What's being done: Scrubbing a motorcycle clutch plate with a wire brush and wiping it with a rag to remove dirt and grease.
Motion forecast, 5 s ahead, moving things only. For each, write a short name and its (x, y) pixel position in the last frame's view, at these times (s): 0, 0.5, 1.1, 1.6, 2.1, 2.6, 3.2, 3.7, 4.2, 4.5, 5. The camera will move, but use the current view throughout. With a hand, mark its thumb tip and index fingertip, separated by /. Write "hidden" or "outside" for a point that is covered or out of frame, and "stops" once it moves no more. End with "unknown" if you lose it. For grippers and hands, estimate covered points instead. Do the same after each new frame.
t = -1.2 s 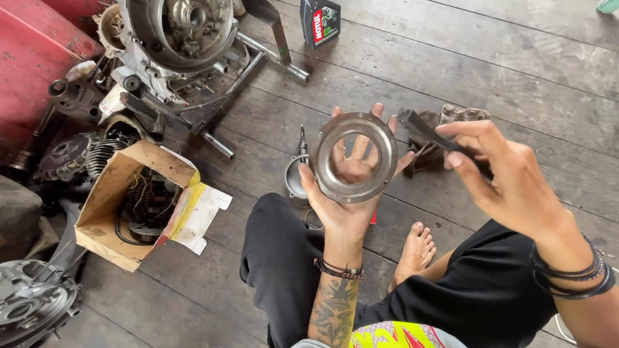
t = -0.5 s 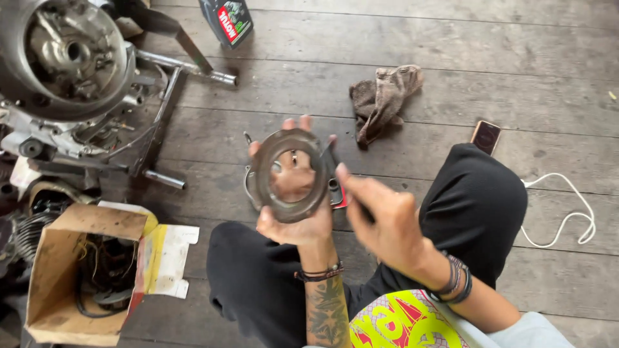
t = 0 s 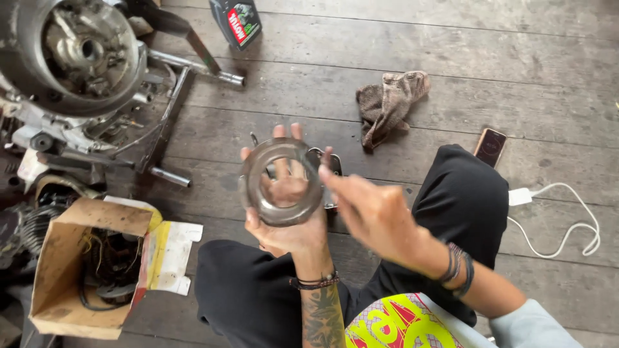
round metal clutch plate: (282, 182) (293, 180) (298, 188) (304, 187) (321, 181) (328, 181) (327, 185) (328, 186) (331, 183) (339, 182) (329, 180)
black wire brush: (339, 189) (351, 108) (356, 123) (356, 135) (362, 128) (373, 112) (368, 143) (380, 128) (387, 106) (386, 106) (376, 125)
left hand: (251, 206)/(244, 148) (246, 206)/(258, 140) (267, 218)/(262, 153) (271, 218)/(269, 154) (281, 203)/(295, 145) (280, 198)/(302, 136) (285, 202)/(304, 142) (282, 206)/(304, 141) (286, 205)/(312, 141) (295, 188)/(322, 132) (289, 189)/(313, 133)
right hand: (339, 194)/(324, 170) (311, 132)/(312, 127) (311, 151)/(323, 151) (312, 162)/(323, 163) (321, 149)/(333, 160) (325, 140)/(343, 146) (321, 159)/(329, 174) (331, 152)/(338, 155) (344, 134)/(354, 132) (339, 142)/(348, 141) (328, 161)/(336, 158)

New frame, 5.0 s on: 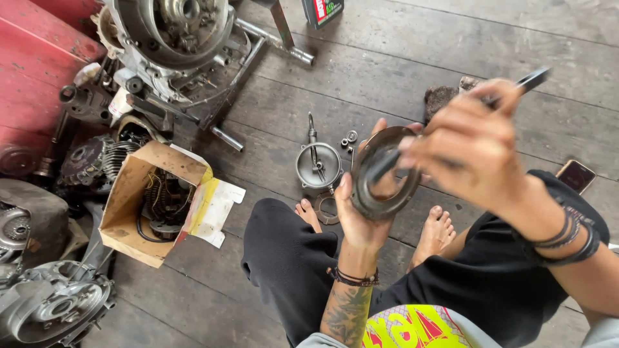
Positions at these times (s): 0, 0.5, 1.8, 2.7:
black wire brush: (458, 125) (470, 126) (445, 141) (471, 116)
left hand: (347, 173)/(382, 121) (324, 177)/(386, 130) (313, 195)/(384, 129) (312, 196)/(366, 130)
right hand: (394, 153)/(403, 152) (402, 150)/(413, 149) (392, 160)/(404, 164) (411, 132)/(423, 134)

